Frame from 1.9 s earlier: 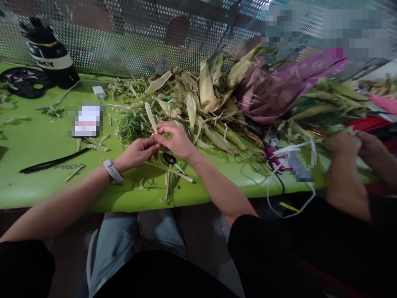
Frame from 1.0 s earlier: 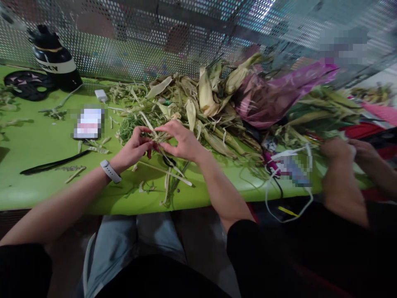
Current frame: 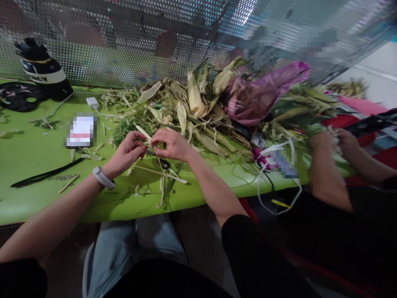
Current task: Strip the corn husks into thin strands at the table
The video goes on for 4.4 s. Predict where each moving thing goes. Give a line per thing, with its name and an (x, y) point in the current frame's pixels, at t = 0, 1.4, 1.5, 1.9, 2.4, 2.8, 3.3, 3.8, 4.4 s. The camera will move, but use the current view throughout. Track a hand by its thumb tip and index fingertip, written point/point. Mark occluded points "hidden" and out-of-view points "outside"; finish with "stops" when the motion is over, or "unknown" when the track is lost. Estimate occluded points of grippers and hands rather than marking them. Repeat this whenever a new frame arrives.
pale knotted corn husk strips: (150, 143) (148, 143) (148, 143) (152, 141) (151, 150) (147, 143) (149, 147) (144, 141) (139, 138)
left hand: (147, 149)/(145, 140) (149, 147)/(143, 132) (150, 147)/(146, 134) (153, 150)/(155, 150) (156, 157)/(153, 159) (149, 145)/(147, 147) (151, 148)/(149, 151) (146, 140)/(143, 143) (143, 137)/(139, 141)
right hand: (154, 149)/(152, 147) (152, 145)/(152, 148) (153, 146)/(153, 148) (148, 137)/(155, 144) (149, 136)/(155, 144) (152, 142)/(159, 148) (152, 140)/(158, 144) (149, 146)/(158, 150) (152, 142)/(155, 143)

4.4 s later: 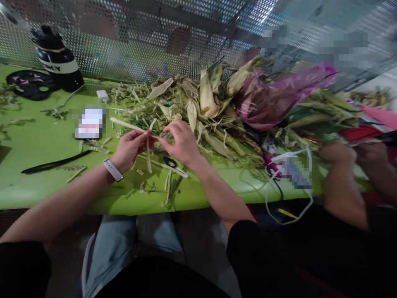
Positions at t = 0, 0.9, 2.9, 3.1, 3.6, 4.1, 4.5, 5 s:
left hand: (152, 133)/(148, 137) (152, 138)/(150, 136) (155, 142)/(153, 136) (156, 143)/(156, 137) (156, 137)/(152, 138) (158, 142)/(154, 139) (151, 134)/(144, 130) (156, 141)/(148, 136)
right hand: (161, 139)/(164, 139) (159, 137)/(161, 140) (155, 146)/(156, 146) (159, 143)/(162, 143) (156, 143)/(159, 144) (157, 138)/(163, 138) (168, 136)/(163, 128) (164, 134)/(159, 141)

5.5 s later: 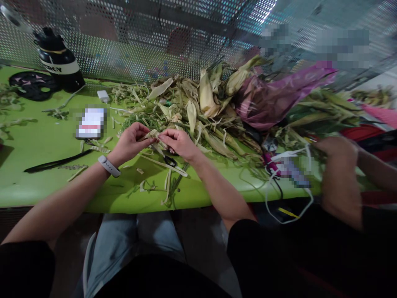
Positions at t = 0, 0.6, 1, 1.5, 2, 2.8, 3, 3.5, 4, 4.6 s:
pale knotted corn husk strips: (154, 137) (159, 146) (166, 159) (165, 155) (157, 142) (152, 136) (152, 135) (148, 129) (149, 131) (150, 137)
left hand: (157, 141)/(148, 135) (160, 151)/(160, 147) (165, 166)/(164, 167) (164, 158)/(165, 161) (156, 138)/(158, 145) (156, 138)/(157, 141) (159, 140)/(156, 142) (154, 134)/(155, 137) (155, 132)/(155, 137) (157, 137)/(150, 146)
right hand: (156, 136)/(160, 142) (157, 134)/(162, 136) (157, 134)/(162, 138) (165, 122)/(165, 127) (161, 129)/(162, 134) (179, 115)/(171, 132) (161, 133)/(169, 142) (147, 149)/(150, 151) (144, 159)/(151, 160) (159, 136)/(161, 145)

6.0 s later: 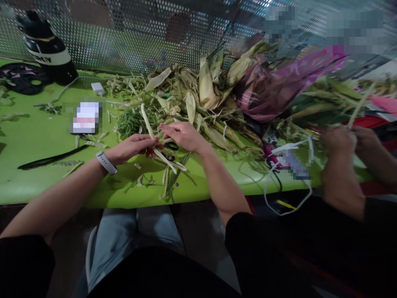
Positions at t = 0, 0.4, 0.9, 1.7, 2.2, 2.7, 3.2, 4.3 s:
pale knotted corn husk strips: (153, 142) (155, 144) (148, 127) (149, 130) (148, 129) (148, 129) (152, 131) (153, 140)
left hand: (160, 141)/(162, 150) (159, 143)/(158, 151) (150, 125)/(155, 127) (153, 130)/(154, 129) (151, 130)/(150, 128) (152, 129)/(152, 130) (155, 133)/(154, 140) (166, 156)/(158, 164)
right hand: (158, 129)/(165, 142) (162, 130)/(172, 135) (166, 122)/(168, 137) (150, 145)/(157, 147) (146, 151)/(155, 153) (160, 120)/(165, 124) (157, 123)/(160, 130) (148, 131)/(149, 136)

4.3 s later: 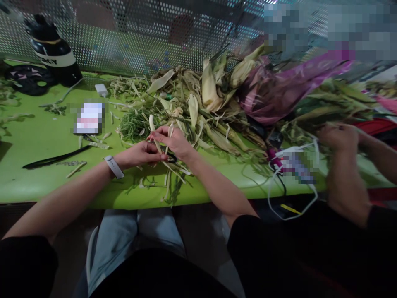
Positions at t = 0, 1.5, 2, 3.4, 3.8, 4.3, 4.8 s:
pale knotted corn husk strips: (155, 141) (156, 135) (151, 134) (156, 138) (151, 128) stops
left hand: (168, 158)/(160, 165) (158, 133)/(157, 138) (154, 132)/(150, 139) (160, 139)/(158, 147) (149, 127)/(154, 128) (150, 128)/(151, 124) (150, 128)/(149, 130)
right hand: (150, 133)/(151, 137) (161, 142)/(168, 150) (159, 132)/(169, 144) (165, 118)/(176, 136) (187, 108)/(180, 129) (143, 145)/(146, 144) (143, 149)/(153, 150)

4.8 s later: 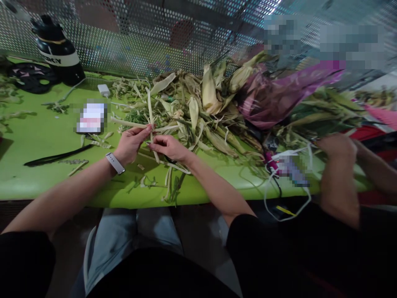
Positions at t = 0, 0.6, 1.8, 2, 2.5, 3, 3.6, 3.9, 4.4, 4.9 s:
pale knotted corn husk strips: (152, 128) (153, 133) (160, 139) (160, 143) (157, 141) (159, 137) (161, 139) (162, 138) (164, 133) (160, 130)
left hand: (153, 128)/(152, 130) (158, 135)/(153, 133) (164, 152)/(153, 158) (164, 147)/(156, 154) (162, 145)/(156, 151) (158, 138)/(159, 131) (158, 139)/(156, 128) (160, 140)/(156, 131) (154, 129)/(150, 124) (159, 134)/(157, 134)
right hand: (146, 149)/(155, 151) (146, 152)/(155, 152) (156, 133)/(157, 143) (160, 129)/(160, 140) (160, 132)/(172, 139) (165, 133)/(162, 137) (160, 141)/(161, 141) (159, 141)/(163, 145) (163, 133)/(162, 134) (161, 129)/(157, 128)

